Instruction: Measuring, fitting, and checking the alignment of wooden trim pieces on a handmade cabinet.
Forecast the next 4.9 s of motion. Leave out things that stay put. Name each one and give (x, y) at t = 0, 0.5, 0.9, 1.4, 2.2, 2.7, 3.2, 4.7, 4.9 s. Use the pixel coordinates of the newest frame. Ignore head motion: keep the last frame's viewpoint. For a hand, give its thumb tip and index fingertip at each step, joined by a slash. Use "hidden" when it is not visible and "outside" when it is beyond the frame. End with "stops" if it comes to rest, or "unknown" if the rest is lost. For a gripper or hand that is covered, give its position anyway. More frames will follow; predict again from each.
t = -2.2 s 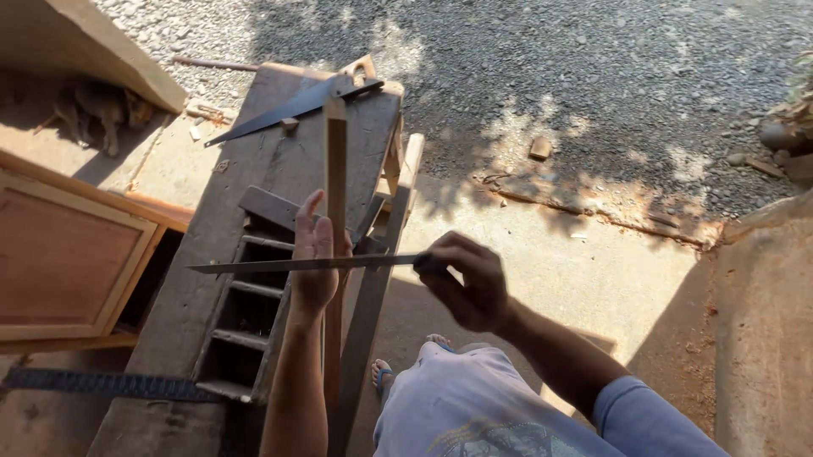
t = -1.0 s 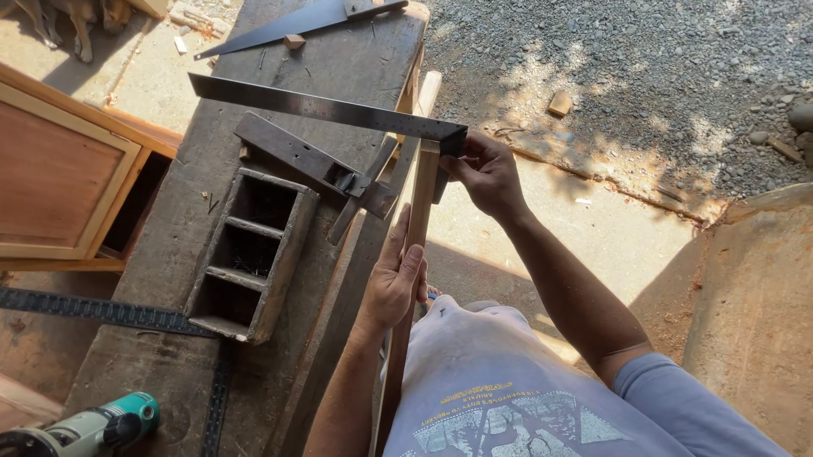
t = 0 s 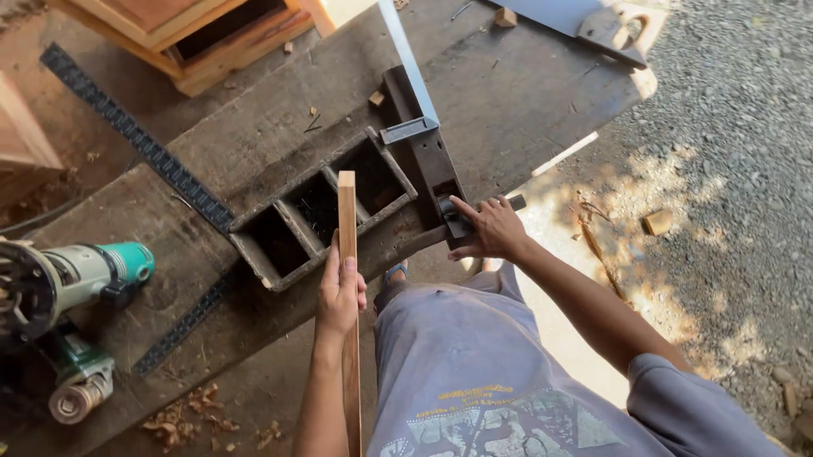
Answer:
long wooden trim strip: (349, 324) (440, 227) (583, 145) (616, 104) (558, 161) stops
wooden hand plane with crossbar handle: (432, 163) (601, 197) (759, 131) (705, 65) (667, 53) (665, 62) (657, 59) (681, 66) (670, 61)
left hand: (349, 262)/(338, 234) (439, 193)/(406, 168) (590, 149)/(581, 128) (629, 101)/(620, 85) (626, 90)/(612, 80) stops
right hand: (448, 264)/(446, 200) (634, 227)/(593, 213) outside/(775, 177) (763, 77)/(744, 96) (708, 50)/(704, 74) (699, 56)/(694, 89) (697, 54)/(691, 80) (743, 70)/(738, 96) (725, 61)/(719, 90)

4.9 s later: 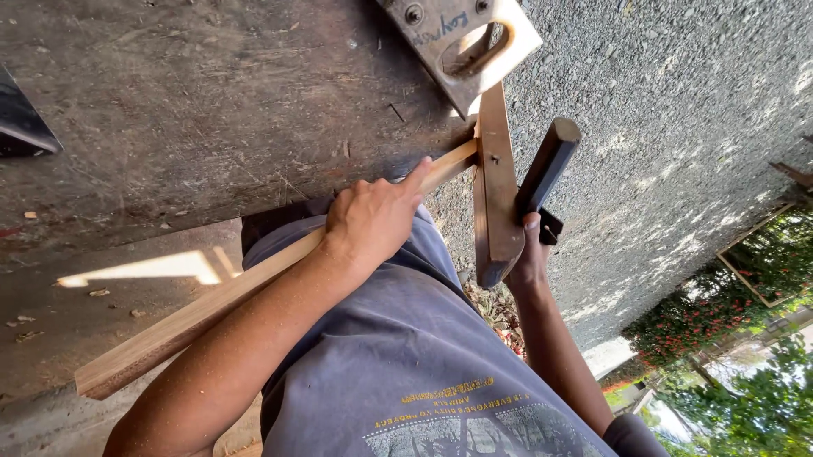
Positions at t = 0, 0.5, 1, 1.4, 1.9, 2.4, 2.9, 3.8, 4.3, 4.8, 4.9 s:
long wooden trim strip: (277, 267) (278, 272) (279, 267) (280, 262) (286, 263) (294, 272) outside outside outside outside outside
steel try square with black handle: (19, 121) (19, 121) (19, 121) (19, 121) (19, 121) (19, 121) (19, 121) outside hidden hidden hidden
wooden hand plane with crossbar handle: (497, 180) (496, 164) (496, 158) (500, 153) (501, 151) (674, 127) hidden hidden hidden hidden hidden
left hand: (421, 201)/(423, 156) (423, 198)/(425, 152) (425, 198)/(424, 153) (425, 194)/(426, 149) (425, 193)/(428, 147) (304, 271)/(280, 212) outside outside outside outside outside
right hand: (531, 223)/(515, 209) (530, 187)/(509, 179) (532, 191)/(511, 179) (535, 185)/(514, 171) (530, 170)/(516, 171) (521, 222)/(560, 156) (278, 243)/(275, 167) outside/(0, 98) outside unknown

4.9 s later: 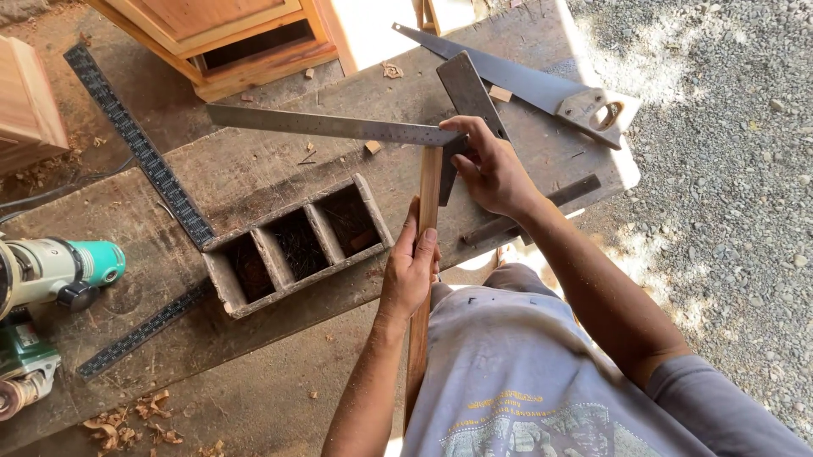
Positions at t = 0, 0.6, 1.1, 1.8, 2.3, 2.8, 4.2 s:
long wooden trim strip: (422, 289) (429, 284) (429, 280) (429, 279) (346, 305) (349, 296) (539, 244)
steel try square with black handle: (356, 128) (360, 100) (366, 104) (364, 116) (429, 151) (430, 168) (430, 168)
wooden hand plane with crossbar handle: (475, 104) (475, 104) (475, 104) (475, 104) (475, 104) (475, 104) (664, 88)
left hand: (433, 229)/(417, 196) (440, 229)/(425, 195) (443, 228)/(428, 193) (438, 228)/(425, 194) (311, 221)/(286, 201) (312, 218)/(286, 195) (620, 177)/(614, 164)
right hand: (456, 159)/(447, 124) (470, 136)/(462, 101) (472, 139)/(463, 104) (466, 149)/(455, 114) (464, 192)/(470, 166) (515, 251)/(517, 189) (722, 166)/(713, 183)

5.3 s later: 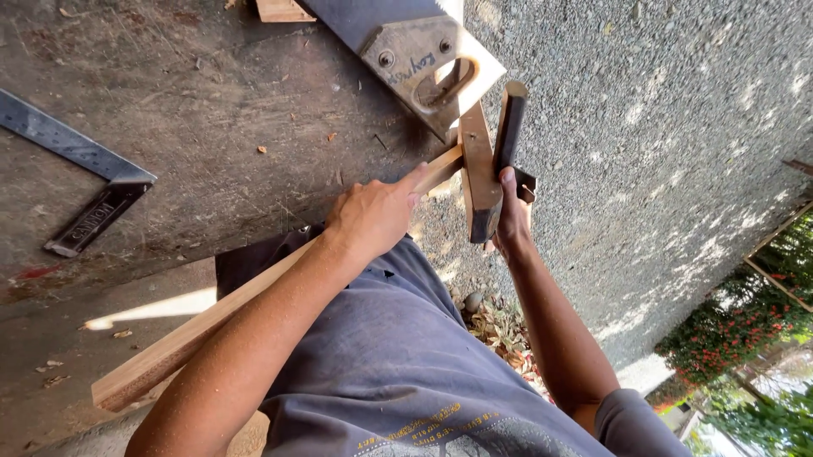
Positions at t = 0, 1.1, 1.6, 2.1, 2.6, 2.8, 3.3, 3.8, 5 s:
long wooden trim strip: (280, 274) (300, 305) outside outside outside outside outside hidden hidden
wooden hand plane with crossbar handle: (480, 171) (502, 157) (274, 216) (214, 190) hidden hidden hidden hidden hidden
left hand: (416, 195)/(422, 160) (335, 277)/(333, 230) outside/(64, 431) outside outside outside outside unknown
right hand: (505, 173)/(499, 175) (538, 161)/(530, 164) (311, 318)/(319, 277) (199, 250)/(178, 195) unknown

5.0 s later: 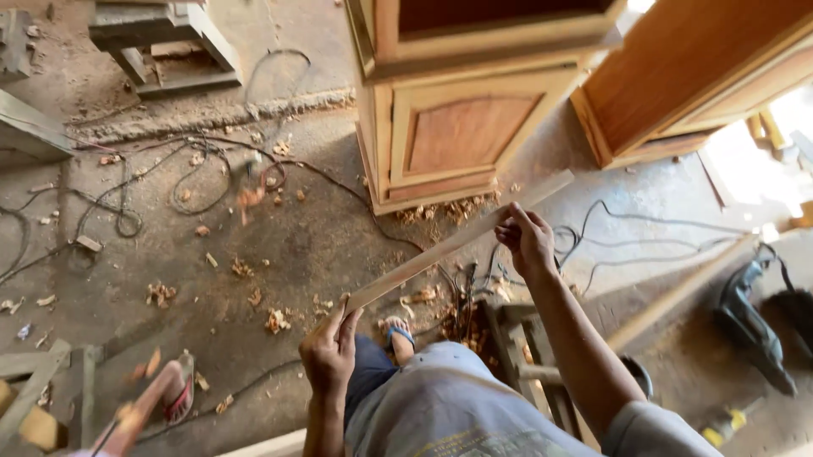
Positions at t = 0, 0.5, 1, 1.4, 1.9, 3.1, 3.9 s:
long wooden trim strip: (438, 251) (490, 118) (481, 63) (492, 59) (487, 67) (463, 49) (619, 203)
left hand: (356, 315)/(344, 295) (333, 116)/(321, 132) (442, 105)/(443, 83) (439, 88)/(439, 58) (397, 75)/(358, 64) (390, 61)/(356, 70) (435, 56)/(452, 18)
right hand: (517, 209)/(510, 215) (546, 91)/(539, 97) (547, 43)/(541, 56) (563, 45)/(590, 36) (570, 57)/(591, 49) (495, 79)/(509, 34) (632, 222)/(647, 216)

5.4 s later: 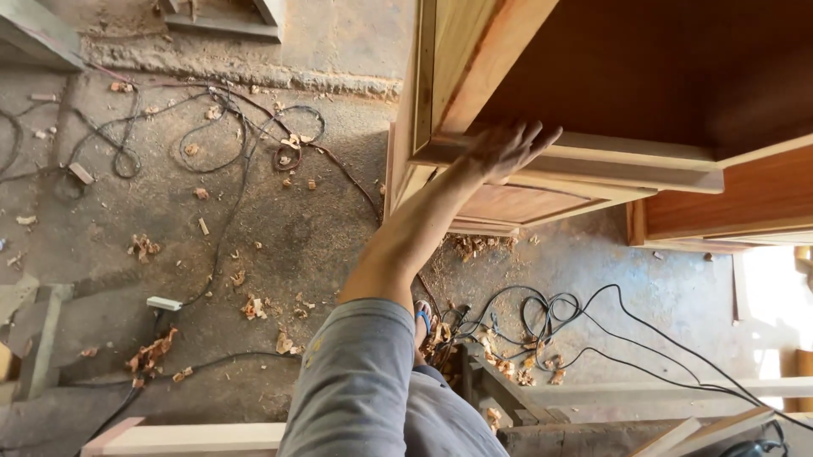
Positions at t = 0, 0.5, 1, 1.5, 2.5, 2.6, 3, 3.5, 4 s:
left hand: (514, 155)/(558, 126) (531, 172)/(549, 119) (540, 172)/(542, 122) (390, 270)/(388, 262) (353, 23)/outside (363, 40)/(375, 14) (359, 60)/(374, 44) (356, 95)/(386, 52) (402, 113)/(415, 64)

